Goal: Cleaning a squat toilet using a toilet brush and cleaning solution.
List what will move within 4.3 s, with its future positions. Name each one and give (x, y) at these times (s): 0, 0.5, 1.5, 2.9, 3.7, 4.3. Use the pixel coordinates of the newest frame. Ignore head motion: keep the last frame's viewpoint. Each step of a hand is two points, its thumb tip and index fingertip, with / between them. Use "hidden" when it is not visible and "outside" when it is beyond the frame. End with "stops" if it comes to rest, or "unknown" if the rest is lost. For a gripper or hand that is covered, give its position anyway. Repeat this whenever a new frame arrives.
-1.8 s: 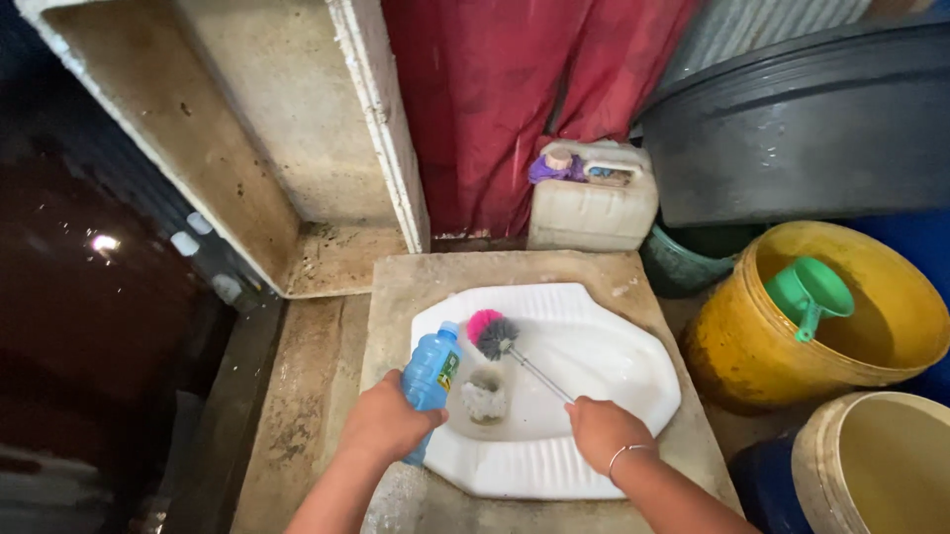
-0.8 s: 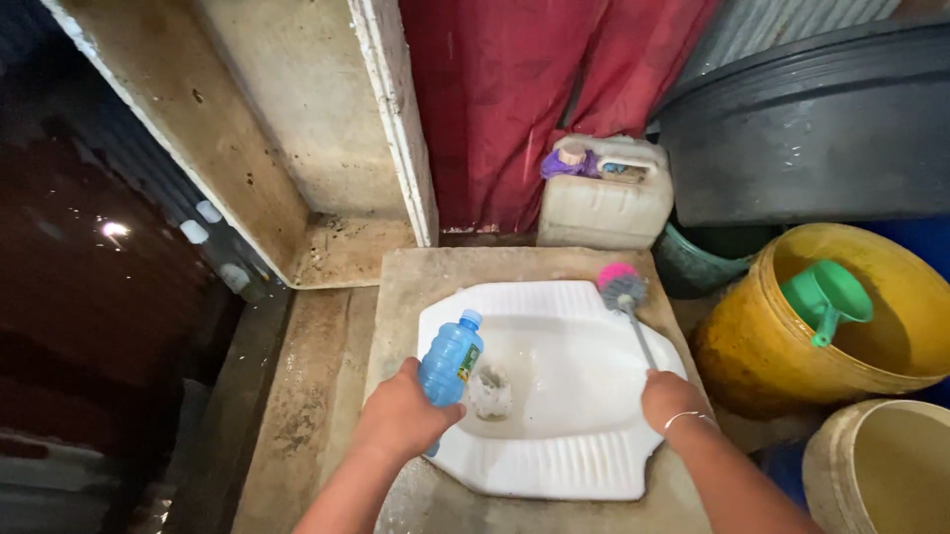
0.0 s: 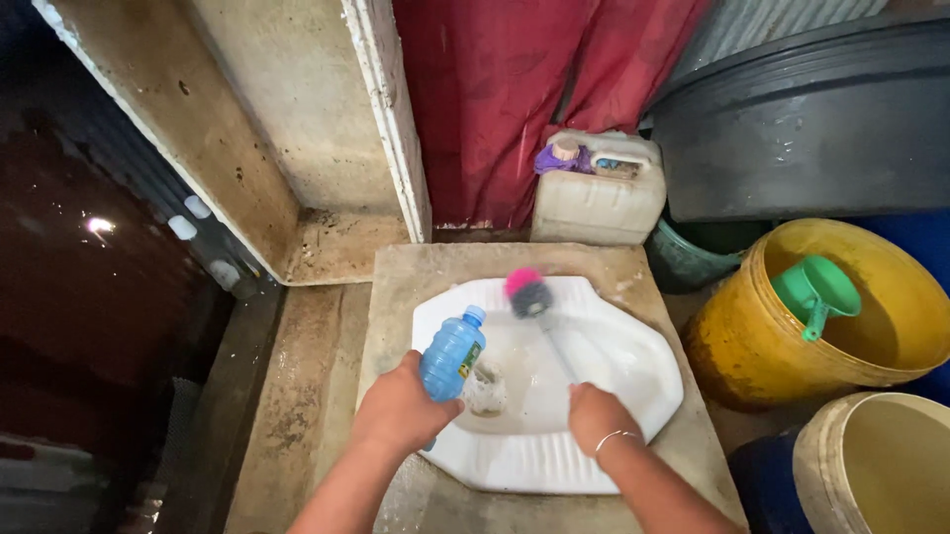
blue cleaning solution bottle: (450, 366) (438, 367) (413, 328) (407, 341) (421, 344) (426, 349)
pink and gray toilet brush: (546, 332) (554, 328) (472, 356) (537, 389) (538, 359) (549, 374)
left hand: (459, 409)/(417, 365) (443, 403)/(410, 372) (432, 369)/(384, 324) (407, 391)/(377, 337) (417, 392)/(392, 340) (415, 398)/(398, 348)
right hand: (577, 385)/(581, 402) (578, 380)/(580, 398) (511, 402)/(518, 419) (580, 419)/(590, 433) (589, 388)/(601, 404) (601, 395)/(616, 410)

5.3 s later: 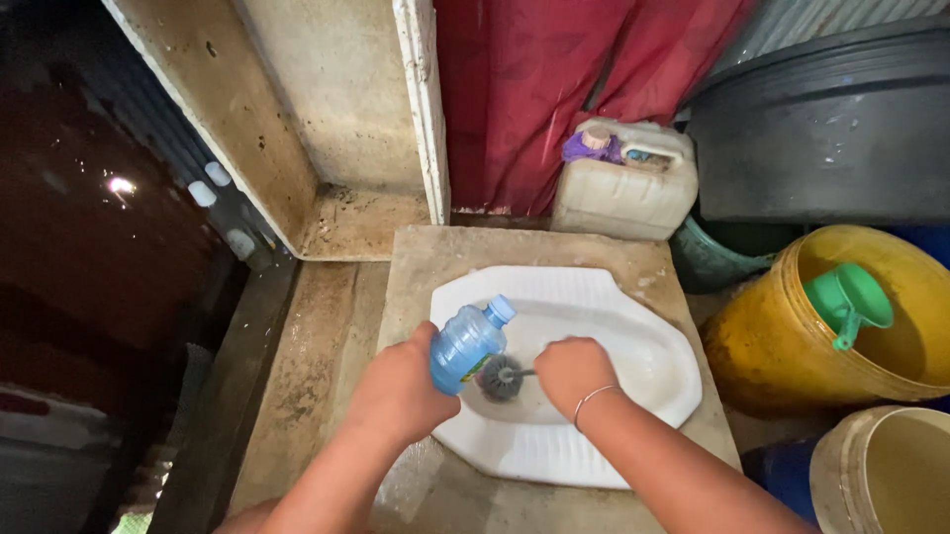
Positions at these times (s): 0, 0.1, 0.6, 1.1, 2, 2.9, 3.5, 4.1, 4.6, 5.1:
blue cleaning solution bottle: (465, 349) (465, 352) (444, 393) (442, 407) (417, 338) (387, 352) stops
pink and gray toilet brush: (515, 374) (514, 378) (525, 376) (520, 379) (517, 382) (514, 385) (515, 386) (515, 386) (513, 379) (560, 358)
left hand: (439, 395)/(433, 342) (437, 400)/(432, 337) (417, 442)/(410, 399) (416, 451)/(405, 416) (429, 378)/(394, 324) (484, 415)/(440, 410) (477, 399)/(461, 322) (470, 371)/(443, 299) (472, 374)/(441, 306) (472, 379)/(441, 311)
right hand: (563, 370)/(562, 376) (553, 379)/(553, 383) (581, 373)/(577, 378) (572, 384)/(565, 390) (565, 387)/(561, 388) (548, 402)/(551, 404) (551, 407)/(556, 411) (550, 396)/(551, 403) (549, 391)/(554, 396) (637, 387)/(632, 378)

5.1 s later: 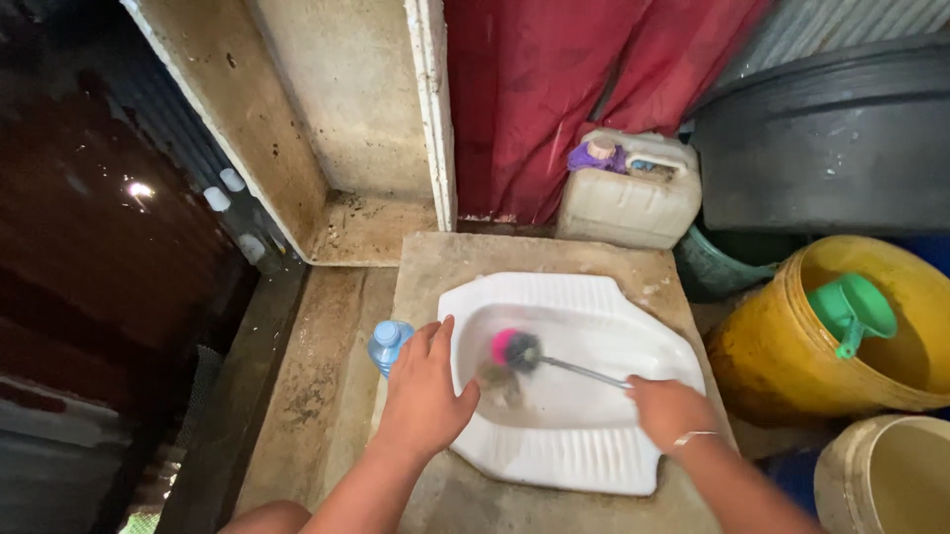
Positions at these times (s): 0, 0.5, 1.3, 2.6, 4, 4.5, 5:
pink and gray toilet brush: (560, 363) (545, 368) (624, 362) (576, 395) (666, 395) (685, 395) (659, 366)
left hand: (473, 383)/(442, 317) (477, 389)/(446, 316) (483, 391)/(452, 324) (489, 403)/(463, 333) (494, 404)/(472, 334) stops
right hand: (635, 391)/(631, 383) (622, 397)/(622, 394) (708, 396)/(729, 406) (656, 427)/(674, 443) (740, 439)/(765, 463) (766, 443)/(809, 476) (733, 404)/(759, 425)

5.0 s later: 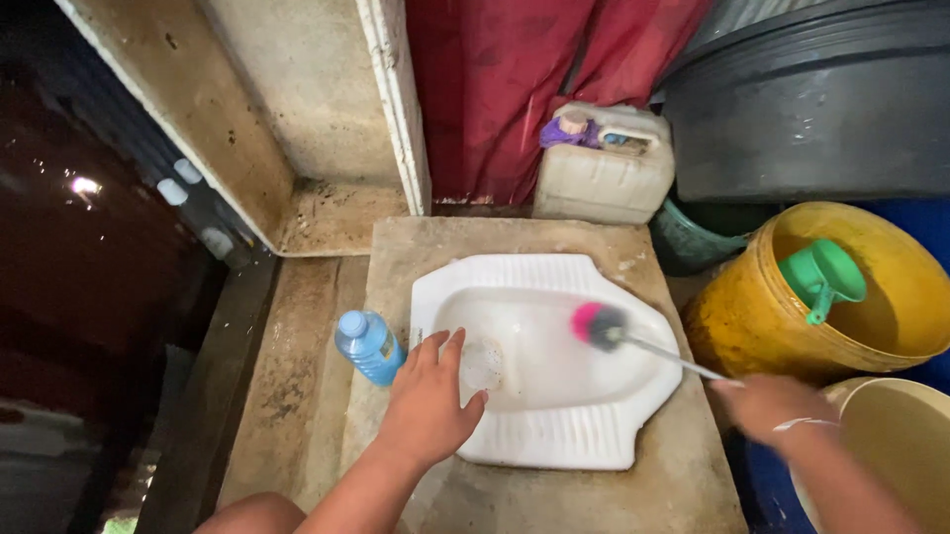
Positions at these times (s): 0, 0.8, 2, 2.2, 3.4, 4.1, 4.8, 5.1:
pink and gray toilet brush: (643, 344) (653, 348) (605, 295) (601, 300) (574, 291) (583, 291) (503, 306) (610, 297)
right hand: (716, 379)/(741, 398) (729, 384)/(747, 396) (660, 343)/(672, 360) (650, 361)/(655, 376) (590, 372)/(588, 334) (605, 358)/(595, 327) (543, 378)/(526, 345) (621, 365)/(620, 333)

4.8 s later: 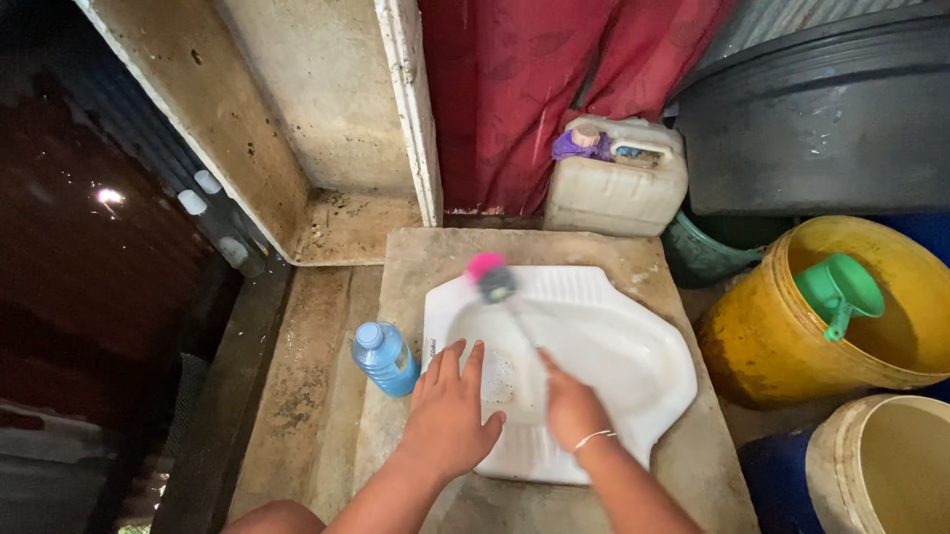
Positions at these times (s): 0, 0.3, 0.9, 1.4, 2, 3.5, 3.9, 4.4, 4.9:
pink and gray toilet brush: (514, 314) (621, 307) (547, 323) (622, 314) (495, 305) (541, 349) (548, 335) (563, 336) (632, 348)
left hand: (498, 417)/(476, 338) (498, 418)/(477, 340) (501, 418)/(479, 341) (496, 423)/(475, 345) (497, 426)/(473, 353) (505, 441)/(484, 371) (506, 437)/(486, 368) (512, 437)/(498, 366) (506, 429)/(495, 360)
right hand: (553, 388)/(536, 354) (632, 376)/(631, 344) (585, 395)/(575, 361) (634, 389)/(633, 354) (533, 370)/(516, 337) (599, 407)/(584, 379) (608, 386)/(587, 360) (630, 368)/(605, 348) (701, 377)/(704, 380)

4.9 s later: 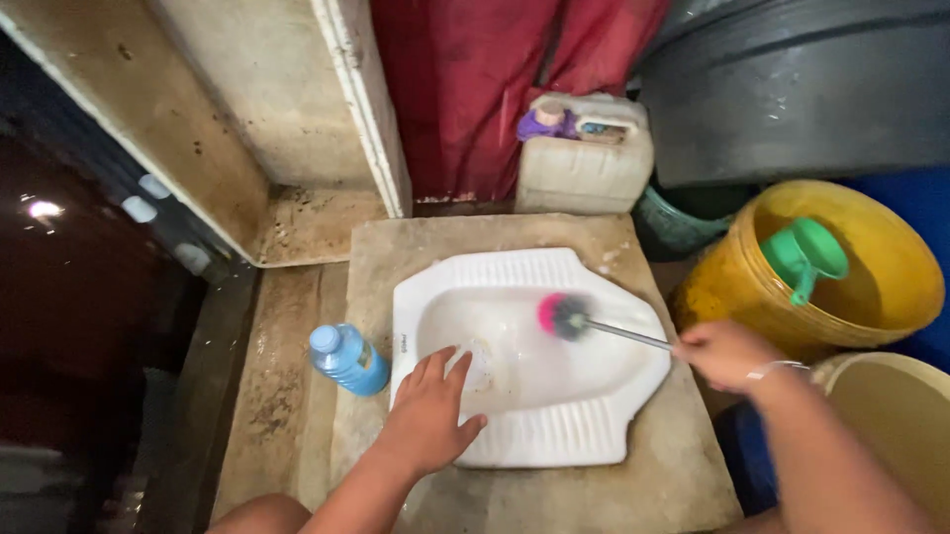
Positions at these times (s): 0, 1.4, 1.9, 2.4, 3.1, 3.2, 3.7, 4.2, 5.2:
pink and gray toilet brush: (604, 328) (623, 322) (649, 335) (667, 342) (626, 364) (593, 388) (555, 382) (543, 384) (505, 365)
right hand: (671, 351)/(676, 353) (685, 345)/(698, 351) (722, 365)/(733, 364) (748, 372)/(754, 384) (696, 390)/(703, 398) (675, 415)/(683, 421) (613, 409)/(631, 418) (609, 399)/(624, 409) (564, 382)/(553, 374)

